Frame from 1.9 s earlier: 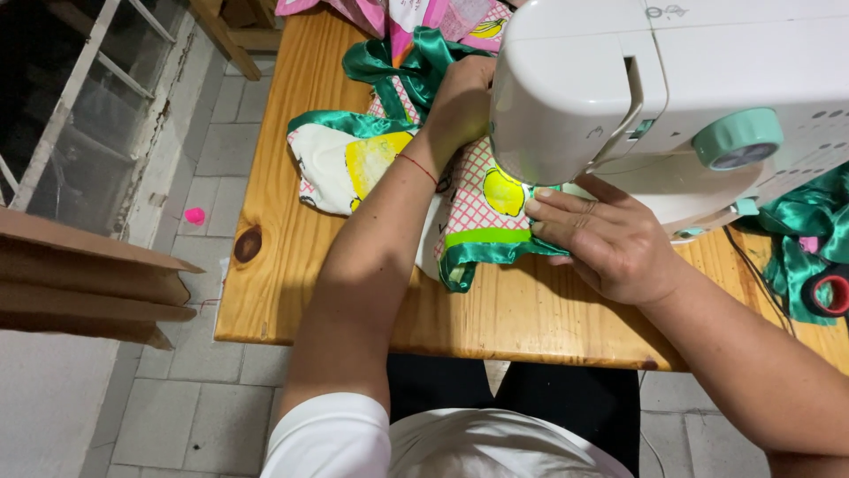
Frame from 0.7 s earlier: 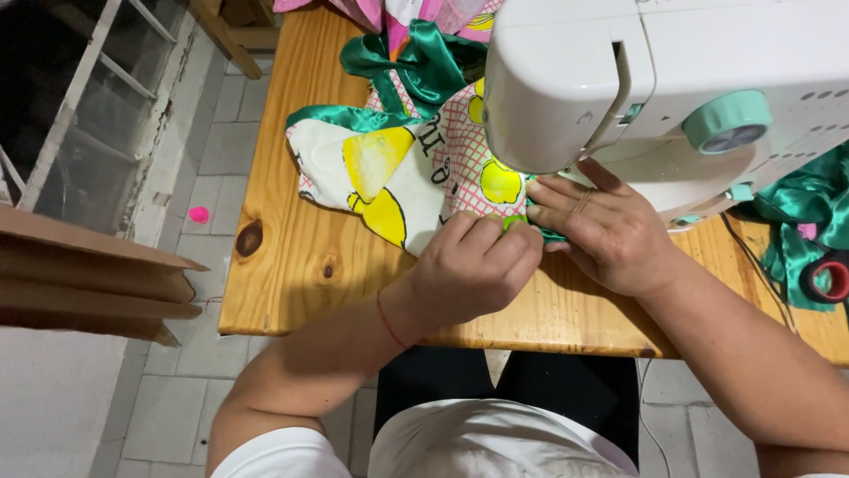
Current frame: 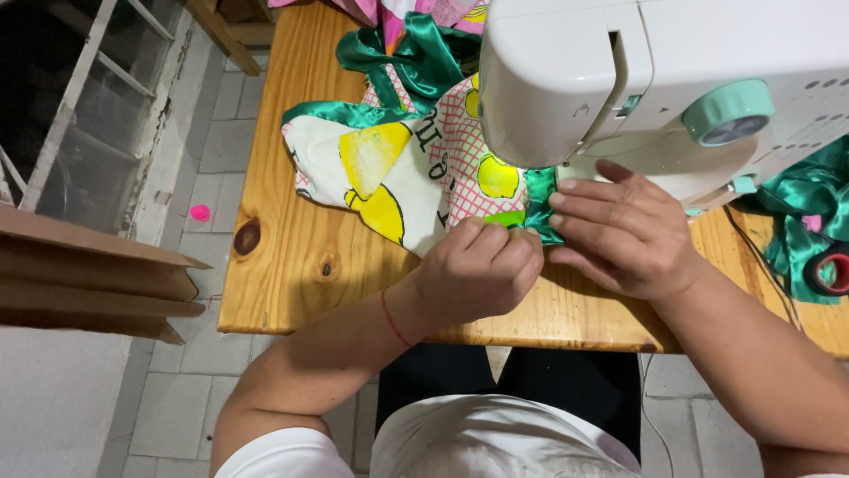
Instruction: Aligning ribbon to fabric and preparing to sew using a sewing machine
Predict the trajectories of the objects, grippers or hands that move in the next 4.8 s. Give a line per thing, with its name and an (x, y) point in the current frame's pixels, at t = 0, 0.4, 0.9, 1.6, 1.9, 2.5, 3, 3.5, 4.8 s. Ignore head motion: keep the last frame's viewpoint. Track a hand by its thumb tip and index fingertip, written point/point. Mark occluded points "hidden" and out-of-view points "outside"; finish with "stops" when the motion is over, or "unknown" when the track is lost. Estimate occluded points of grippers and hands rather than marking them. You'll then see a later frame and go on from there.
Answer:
left hand: (536, 233)/(523, 244) (543, 238)/(534, 242) (541, 240)/(535, 236) (565, 270)/(548, 227) (543, 235)/(535, 223) (549, 234)/(544, 229) (547, 237)/(548, 231) (551, 234)/(556, 230) (551, 247)/(533, 236)
right hand: (544, 256)/(554, 224) (568, 240)/(558, 230) (554, 244)/(558, 226) (551, 238)/(556, 232) (557, 238)/(559, 231) (553, 237)/(559, 227) (550, 238)/(558, 230) (543, 243)/(556, 242) (547, 238)/(559, 239)

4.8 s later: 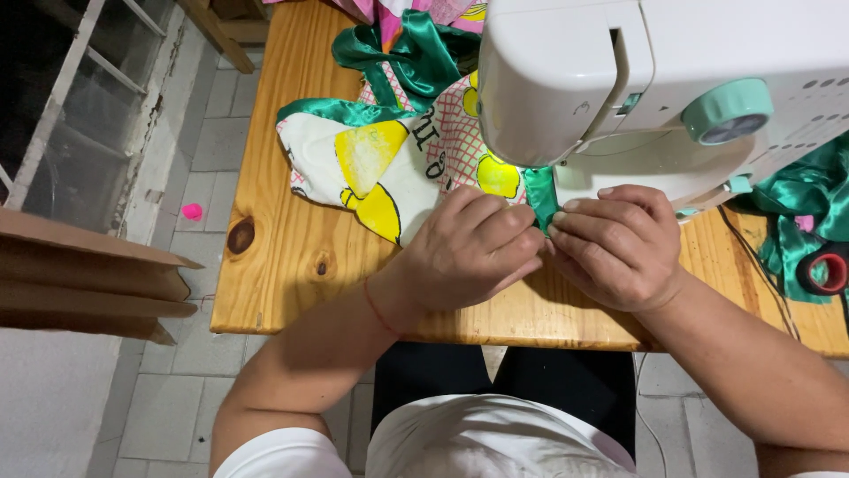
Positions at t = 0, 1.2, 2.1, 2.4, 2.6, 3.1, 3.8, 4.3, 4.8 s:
left hand: (549, 246)/(531, 234) (541, 230)/(534, 233) (536, 227)/(535, 229) (534, 223)/(535, 225) (534, 222)/(535, 224) (535, 225)/(534, 231) (544, 231)/(538, 234) (555, 263)/(535, 232) (538, 248)/(527, 245)
right hand: (544, 236)/(556, 238) (542, 246)/(546, 241) (550, 235)/(555, 249) (546, 238)/(549, 248) (553, 234)/(553, 241) (555, 247)/(550, 245) (560, 243)/(562, 241) (555, 227)/(555, 234) (541, 238)/(551, 241)

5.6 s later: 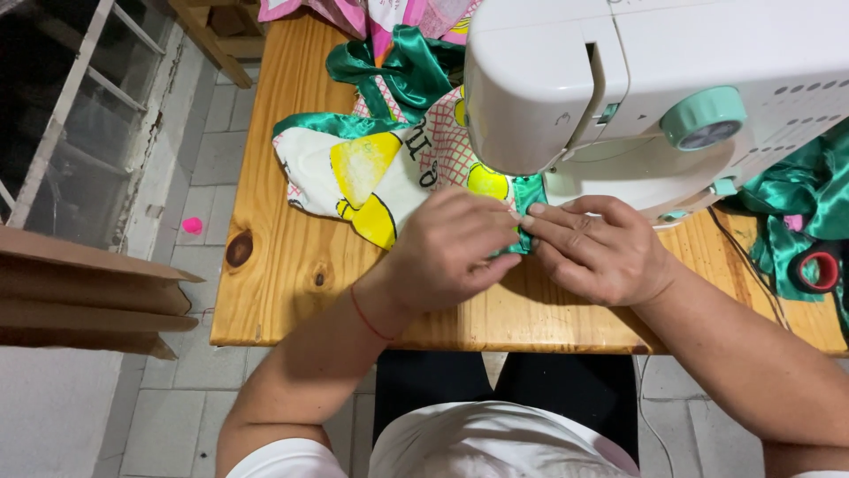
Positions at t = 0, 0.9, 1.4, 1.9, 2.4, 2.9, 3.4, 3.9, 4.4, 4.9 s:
lemon-print fabric with green satin ribbon trim: (418, 167) (410, 168) (413, 162) (413, 162) (411, 161) (409, 160) (407, 156) (409, 154) stops
left hand: (524, 252)/(519, 238) (486, 132)/(487, 132) (494, 115)/(489, 116) (496, 106)/(480, 120) (495, 100)/(484, 112) (493, 99)/(473, 110) (492, 100)/(469, 104) (487, 92)/(464, 93) (488, 88)/(464, 95) (493, 89)/(473, 96)
right hand: (533, 242)/(536, 253) (531, 247)/(527, 249) (525, 251)/(526, 253) (529, 248)/(529, 249) (534, 236)/(527, 230) (525, 227)/(521, 221) (525, 223)/(516, 214) (514, 224)/(523, 202) (517, 224)/(527, 194) (517, 225)/(525, 190)

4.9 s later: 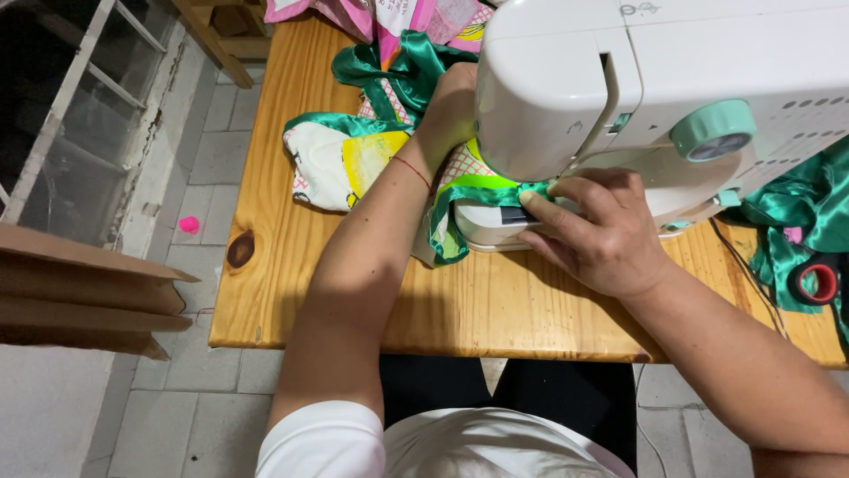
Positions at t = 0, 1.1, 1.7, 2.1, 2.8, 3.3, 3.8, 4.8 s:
left hand: (498, 96)/(478, 103) (507, 206)/(515, 202) (502, 203)/(513, 201) (496, 197)/(516, 198) (493, 195)/(514, 200) (491, 200)/(510, 203) (492, 199)/(509, 200) (493, 198)/(503, 200)
right hand: (521, 232)/(530, 198) (518, 240)/(528, 195) (521, 242)/(524, 193) (520, 243)/(525, 195) (538, 228)/(539, 200) (540, 228)/(540, 201) (538, 228)/(539, 198) (525, 232)/(532, 195)

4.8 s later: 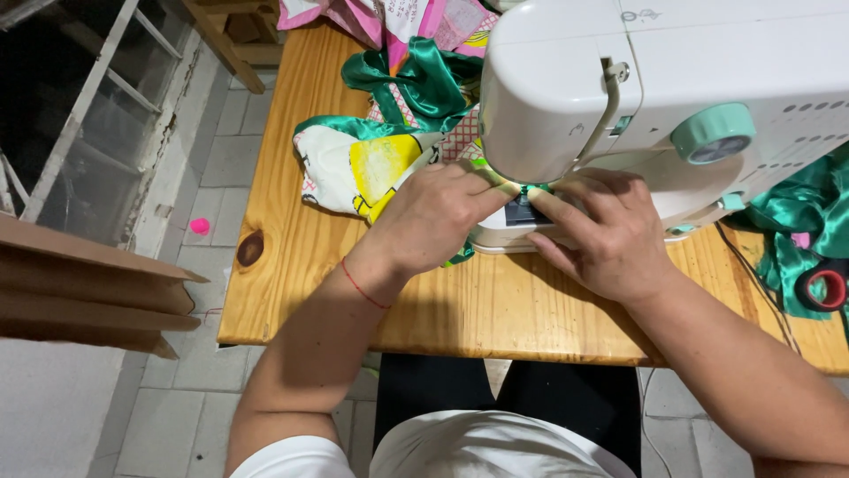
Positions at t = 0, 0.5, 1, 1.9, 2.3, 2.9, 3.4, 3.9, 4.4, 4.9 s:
left hand: (497, 199)/(507, 202) (497, 200)/(513, 201) (494, 196)/(515, 201) (491, 205)/(511, 199) (499, 208)/(506, 201) (507, 217)/(496, 207) (523, 245)/(499, 203) (512, 257)/(507, 188) stops
right hand: (529, 234)/(535, 197) (521, 232)/(532, 197) (522, 231)/(533, 199) (538, 232)/(542, 197) (534, 231)/(540, 194) (543, 235)/(546, 196) (535, 234)/(540, 190) (663, 233)/(703, 194) (695, 232)/(731, 194) (705, 229)/(719, 201)

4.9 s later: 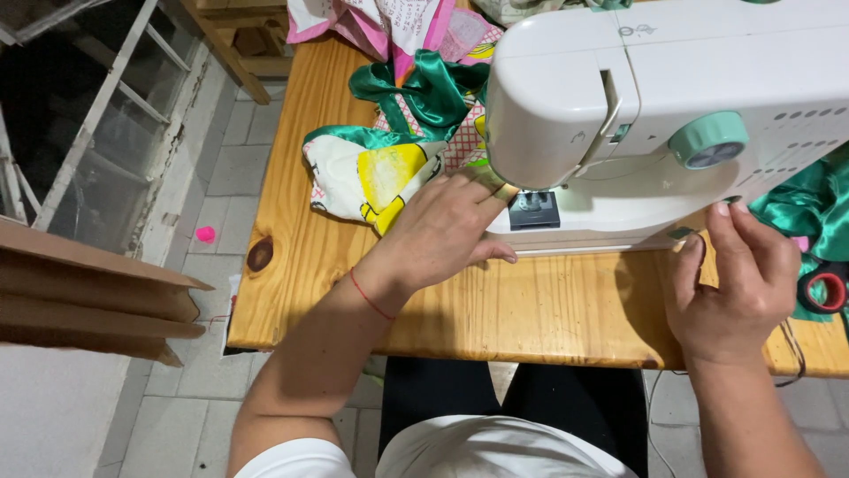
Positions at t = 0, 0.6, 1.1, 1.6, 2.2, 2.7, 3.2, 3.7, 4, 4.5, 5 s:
lemon-print fabric with green satin ribbon trim: (426, 163) (425, 164) (425, 164) (425, 164) (425, 164) (425, 163) (416, 164) (421, 166) (418, 166) (420, 173) (407, 146)
left hand: (515, 262)/(511, 196) (509, 252)/(522, 189) (507, 251)/(521, 192) (508, 246)/(519, 198) (506, 247)/(517, 201) (511, 248)/(515, 202) (469, 137)/(481, 134) (514, 143)/(523, 139) (494, 141)/(495, 139) (499, 181)/(482, 161) (392, 119)/(383, 105)
right hand: (705, 234)/(717, 206) (707, 236)/(714, 210) (709, 233)/(715, 210) (710, 231)/(714, 208) (743, 216)/(716, 222) (597, 156)/(589, 157) (605, 164)/(593, 152) (561, 190)/(567, 201) (560, 191)/(567, 194) (561, 191)/(566, 194) (558, 190)/(579, 208)

